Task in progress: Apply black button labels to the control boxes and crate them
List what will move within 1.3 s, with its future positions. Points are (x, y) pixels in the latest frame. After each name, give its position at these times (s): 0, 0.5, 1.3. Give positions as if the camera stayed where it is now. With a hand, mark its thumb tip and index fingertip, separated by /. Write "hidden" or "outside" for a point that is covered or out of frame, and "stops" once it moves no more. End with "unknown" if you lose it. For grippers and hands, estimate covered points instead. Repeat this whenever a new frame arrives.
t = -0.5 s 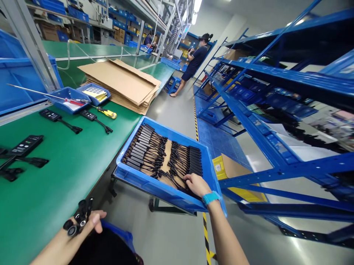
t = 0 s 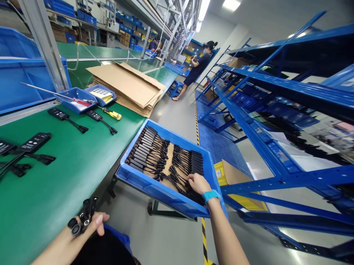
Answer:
right hand: (190, 179)/(186, 180) (192, 173)/(188, 172) (187, 165)/(187, 163)

